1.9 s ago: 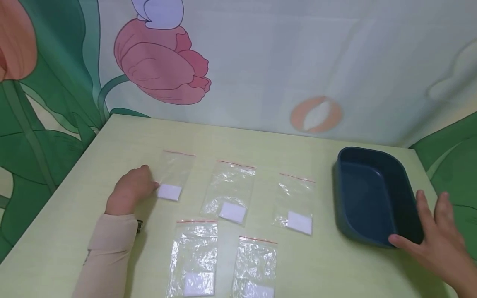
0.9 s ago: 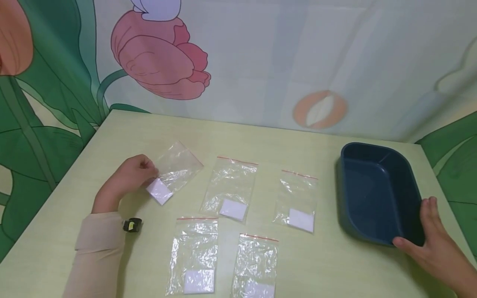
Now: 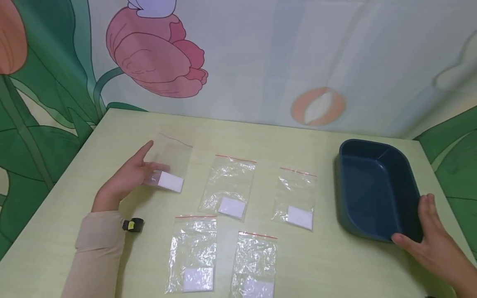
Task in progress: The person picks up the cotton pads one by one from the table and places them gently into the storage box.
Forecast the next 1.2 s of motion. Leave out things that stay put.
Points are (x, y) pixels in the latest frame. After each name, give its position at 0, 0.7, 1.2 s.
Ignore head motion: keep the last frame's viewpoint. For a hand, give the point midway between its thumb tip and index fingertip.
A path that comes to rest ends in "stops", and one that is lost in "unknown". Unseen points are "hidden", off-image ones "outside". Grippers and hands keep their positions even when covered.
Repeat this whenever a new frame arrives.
clear zip bag with white cotton pad: (171, 163) (172, 162) (180, 150)
left hand: (162, 152) (170, 164) (173, 145)

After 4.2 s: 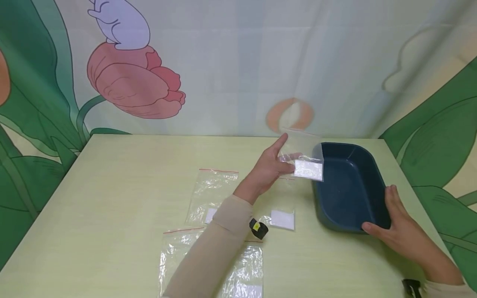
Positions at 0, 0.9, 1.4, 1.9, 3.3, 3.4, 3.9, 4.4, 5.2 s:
clear zip bag with white cotton pad: (304, 156) (332, 173) (345, 181) (341, 185) stops
clear zip bag with white cotton pad: (211, 198) (211, 198) (211, 198) (211, 198) (211, 198) (211, 198) (212, 193) (207, 187) (199, 172)

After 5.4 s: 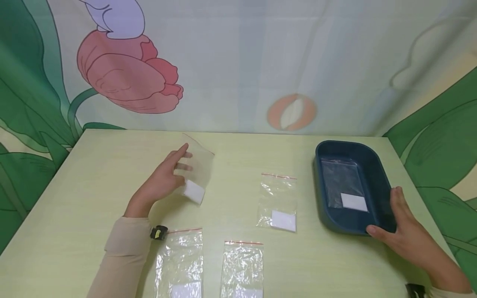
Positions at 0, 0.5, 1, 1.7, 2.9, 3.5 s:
clear zip bag with white cotton pad: (195, 170) (190, 168) (187, 163) (186, 166) (220, 152) (277, 154)
left hand: (190, 160) (191, 162) (186, 156) (187, 151) (212, 143) (264, 143)

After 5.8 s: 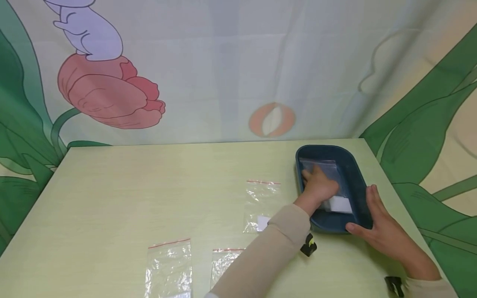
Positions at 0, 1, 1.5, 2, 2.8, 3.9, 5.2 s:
clear zip bag with white cotton pad: (262, 206) (262, 206) (262, 206) (260, 209) (255, 183) (255, 180) (262, 169)

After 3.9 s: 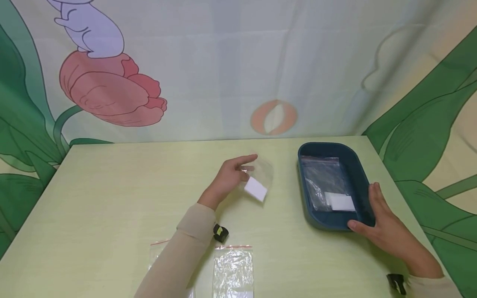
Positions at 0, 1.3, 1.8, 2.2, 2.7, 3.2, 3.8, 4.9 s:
clear zip bag with white cotton pad: (257, 178) (264, 167) (298, 166) (330, 171) (335, 181) (332, 184) stops
left hand: (251, 165) (256, 154) (283, 153) (319, 158) (325, 167) (325, 172) (324, 165) (176, 228)

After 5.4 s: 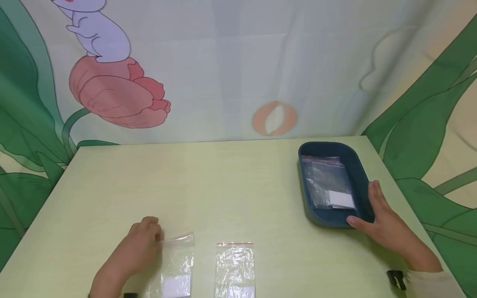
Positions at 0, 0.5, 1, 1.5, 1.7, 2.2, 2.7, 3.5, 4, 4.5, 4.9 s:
clear zip bag with white cotton pad: (173, 267) (174, 236) (174, 219) (178, 197) (182, 185) (194, 178) (219, 169) (265, 162) (304, 165) (334, 170) (342, 177)
left hand: (168, 237) (169, 203) (174, 202) (176, 184) (183, 179) (188, 167) (208, 161) (252, 155) (289, 156) (320, 159) (328, 165)

